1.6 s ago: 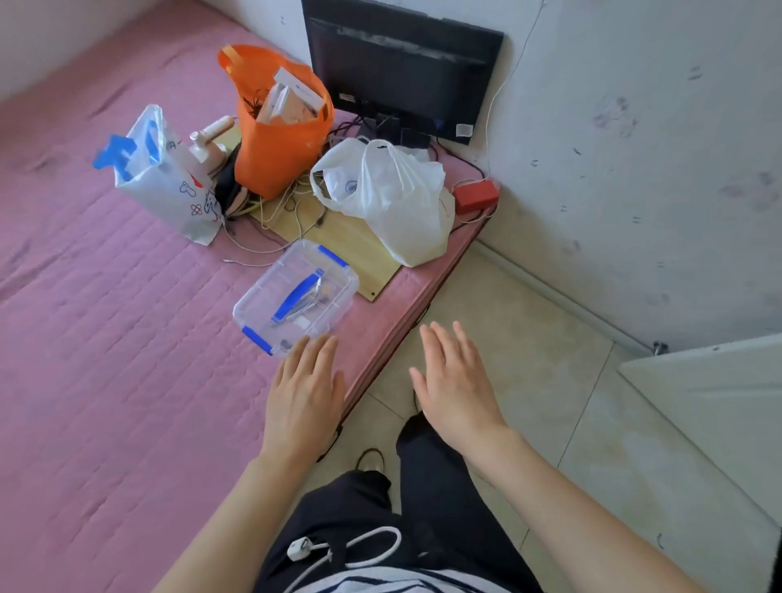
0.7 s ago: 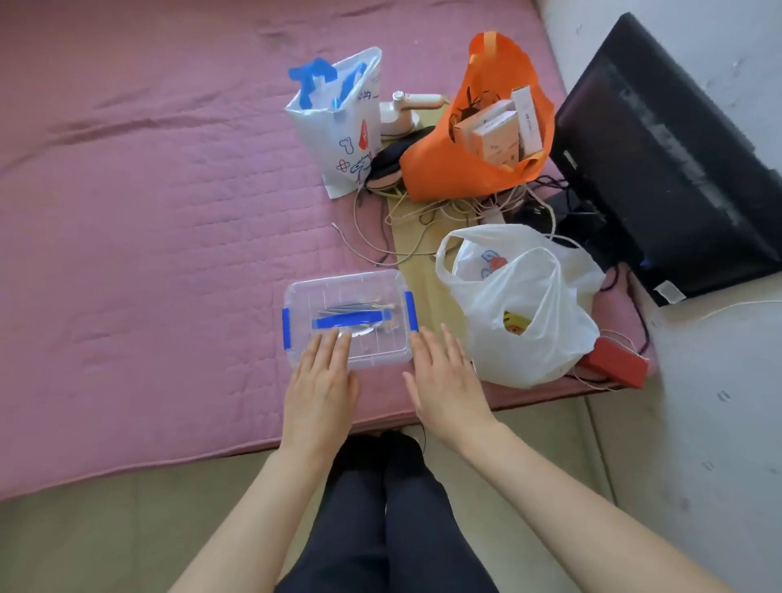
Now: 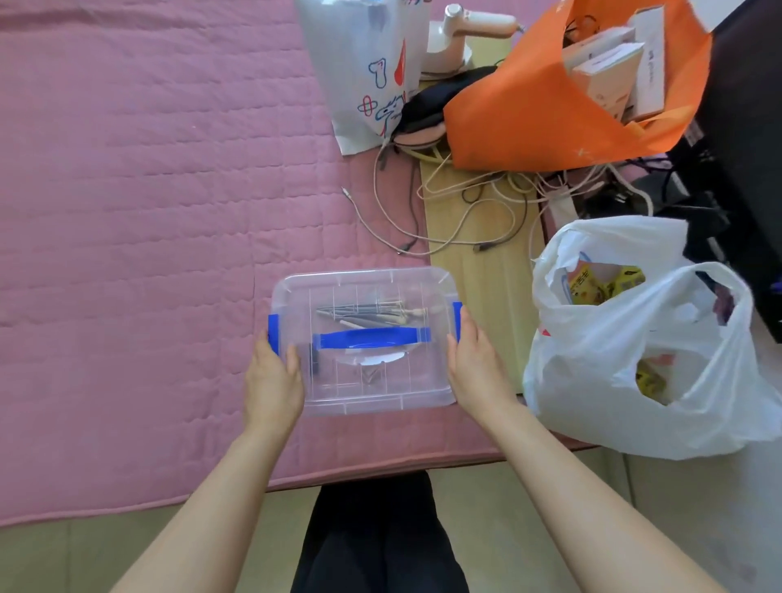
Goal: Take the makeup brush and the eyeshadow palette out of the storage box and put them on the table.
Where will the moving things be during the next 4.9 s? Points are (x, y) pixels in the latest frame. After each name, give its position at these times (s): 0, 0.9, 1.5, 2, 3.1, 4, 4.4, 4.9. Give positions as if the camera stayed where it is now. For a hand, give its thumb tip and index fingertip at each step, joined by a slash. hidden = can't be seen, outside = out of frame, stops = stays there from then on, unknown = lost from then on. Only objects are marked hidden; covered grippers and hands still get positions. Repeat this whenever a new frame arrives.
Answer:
clear box lid with blue handle: (367, 339) (367, 339) (369, 339) (368, 319) (364, 247) (360, 240) stops
left hand: (288, 346)/(274, 337) (262, 352)/(270, 346) (362, 353)/(360, 325) (361, 326)/(362, 305) (349, 239)/(350, 230) (335, 235)/(338, 216) (320, 320)/(331, 304) (330, 360)/(328, 349)
right hand: (451, 336)/(466, 308) (473, 329)/(463, 330) (391, 350)/(392, 320) (402, 329)/(395, 306) (385, 238)/(377, 226) (375, 241)/(380, 215) (390, 322)/(390, 297) (400, 352)/(396, 333)

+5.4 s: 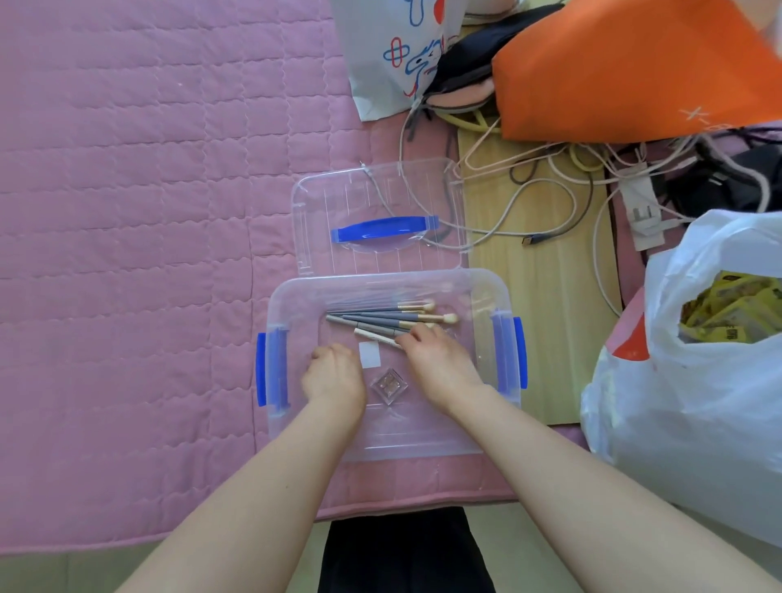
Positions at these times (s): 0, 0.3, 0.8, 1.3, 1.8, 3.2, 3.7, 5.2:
pink eyeshadow in clear square case: (389, 386) (389, 386) (389, 386) (389, 386) (389, 386) (389, 386) (382, 391) (351, 398)
orange eyeshadow in clear square case: (446, 343) (446, 343) (446, 343) (446, 343) (446, 343) (422, 373) (412, 402) (423, 418)
white-handled makeup brush: (384, 339) (375, 344) (394, 357) (405, 353) (416, 341) (425, 341) (402, 353) (407, 350)
slim grey makeup pencil: (367, 326) (367, 326) (367, 326) (367, 326) (367, 326) (366, 352) (353, 360) (317, 422)
black lipstick tube: hidden hidden hidden hidden (367, 387) (357, 362) hidden (310, 419)
left hand: (331, 365)/(325, 348) (328, 370)/(328, 350) (336, 372)/(337, 353) (324, 382)/(325, 359) (349, 391)/(354, 389) (356, 362)/(348, 358) (354, 372)/(348, 374) (347, 400)/(343, 405)
right hand: (423, 355)/(404, 337) (413, 360)/(395, 340) (416, 360)/(411, 348) (425, 361)/(420, 349) (426, 363)/(428, 335) (419, 354)/(431, 360) (409, 374)/(406, 368) (416, 374)/(402, 388)

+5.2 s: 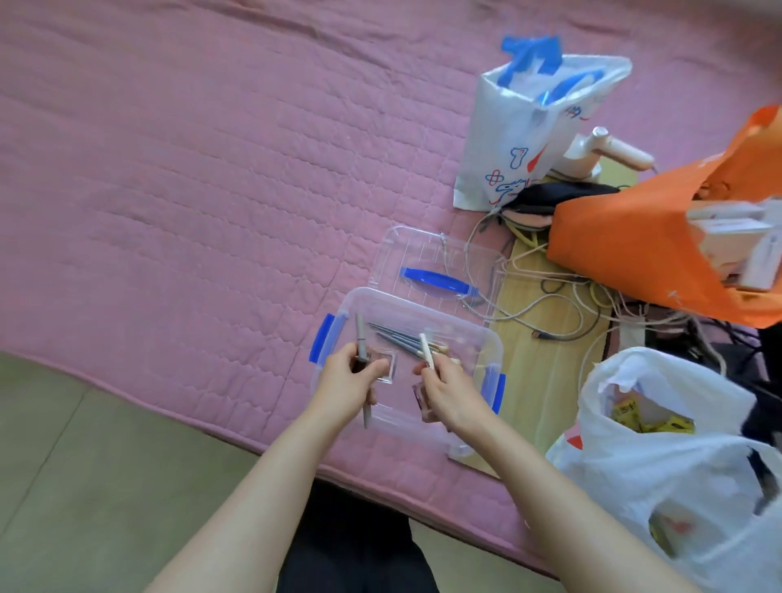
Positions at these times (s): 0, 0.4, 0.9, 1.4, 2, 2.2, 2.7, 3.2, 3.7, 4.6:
pink eyeshadow in clear square case: (381, 367) (244, 432) outside outside outside outside outside outside outside outside
orange eyeshadow in clear square case: (422, 397) (319, 457) outside outside outside outside outside outside outside outside
white-handled makeup brush: (428, 355) (284, 396) outside hidden hidden hidden hidden hidden outside outside
slim grey makeup pencil: (363, 364) (232, 441) outside outside outside outside outside outside outside outside
black lipstick tube: (357, 363) (158, 479) outside hidden hidden hidden hidden hidden hidden outside
left hand: (383, 362)/(379, 364) (224, 434)/(233, 431) outside unknown
right hand: (429, 368)/(416, 374) (309, 406)/(288, 412) outside outside outside outside outside outside outside outside

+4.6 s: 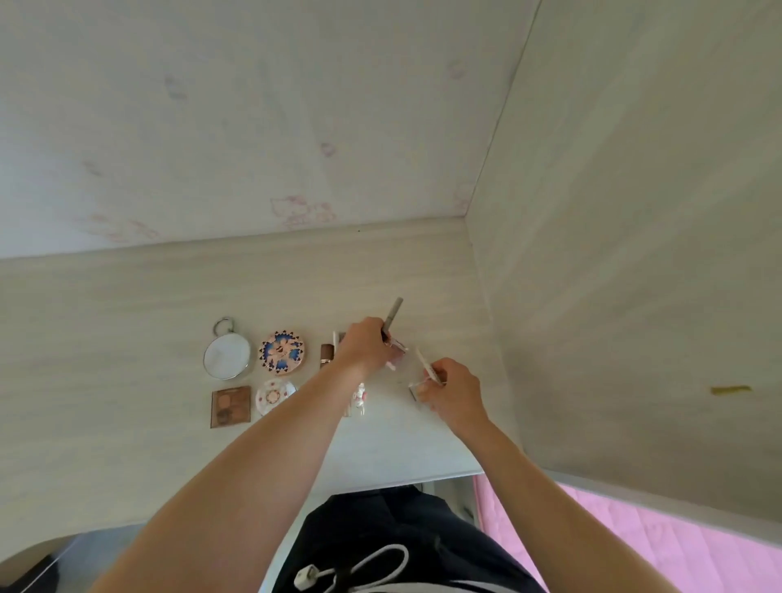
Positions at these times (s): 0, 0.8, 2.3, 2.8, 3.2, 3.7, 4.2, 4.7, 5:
white-handled makeup brush: (429, 368) (435, 351) (387, 370) (387, 370) (387, 370) (387, 370) (387, 370) hidden hidden
slim grey makeup pencil: (386, 325) (383, 329) (362, 343) (369, 340) (369, 340) (369, 340) hidden hidden hidden
black lipstick tube: (384, 335) (382, 323) (382, 361) (382, 365) (382, 369) (382, 373) (382, 373) hidden hidden
left hand: (393, 352)/(387, 343) (384, 328)/(384, 333) (385, 358)/(368, 350) (382, 352)/(378, 340) (389, 403)/(402, 378) (437, 556)/(477, 517) outside outside outside
right hand: (422, 384)/(425, 379) (431, 358)/(430, 363) (422, 363)/(412, 360) (435, 378)/(433, 372) (426, 431)/(432, 411) outside outside outside outside

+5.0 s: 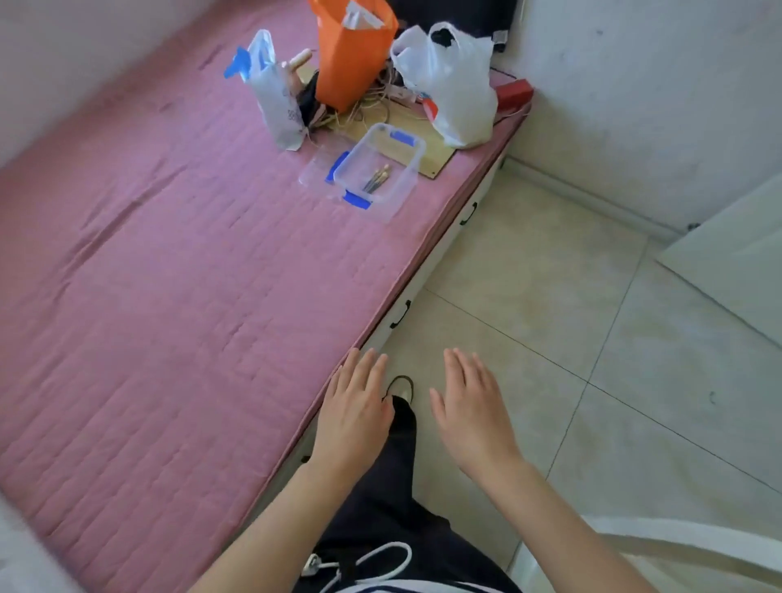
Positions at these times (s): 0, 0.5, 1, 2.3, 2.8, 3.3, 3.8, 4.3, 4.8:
left hand: (385, 392)/(381, 349) (466, 228)/(472, 200) (514, 176)/(512, 161) (408, 133)/(400, 125) (376, 159)/(369, 157) (362, 181)/(361, 175) (367, 190)/(369, 189) stops
right hand: (432, 385)/(450, 345) (519, 245)/(539, 224) (570, 185)/(583, 168) (433, 106)/(424, 95) (398, 147)/(394, 147) (385, 181)/(385, 187) (380, 186)/(388, 195) (386, 182)/(390, 187) (390, 178)/(396, 185)

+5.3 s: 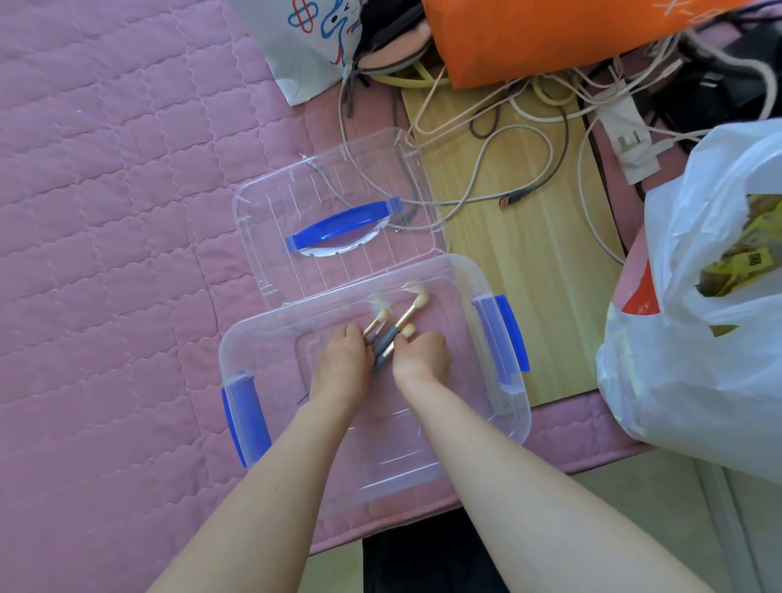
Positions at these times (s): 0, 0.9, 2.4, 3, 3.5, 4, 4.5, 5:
grey-and-gold makeup brush: (391, 348) (402, 370) hidden hidden hidden hidden hidden hidden
left hand: (364, 342)/(361, 348) (380, 349)/(365, 352) unknown

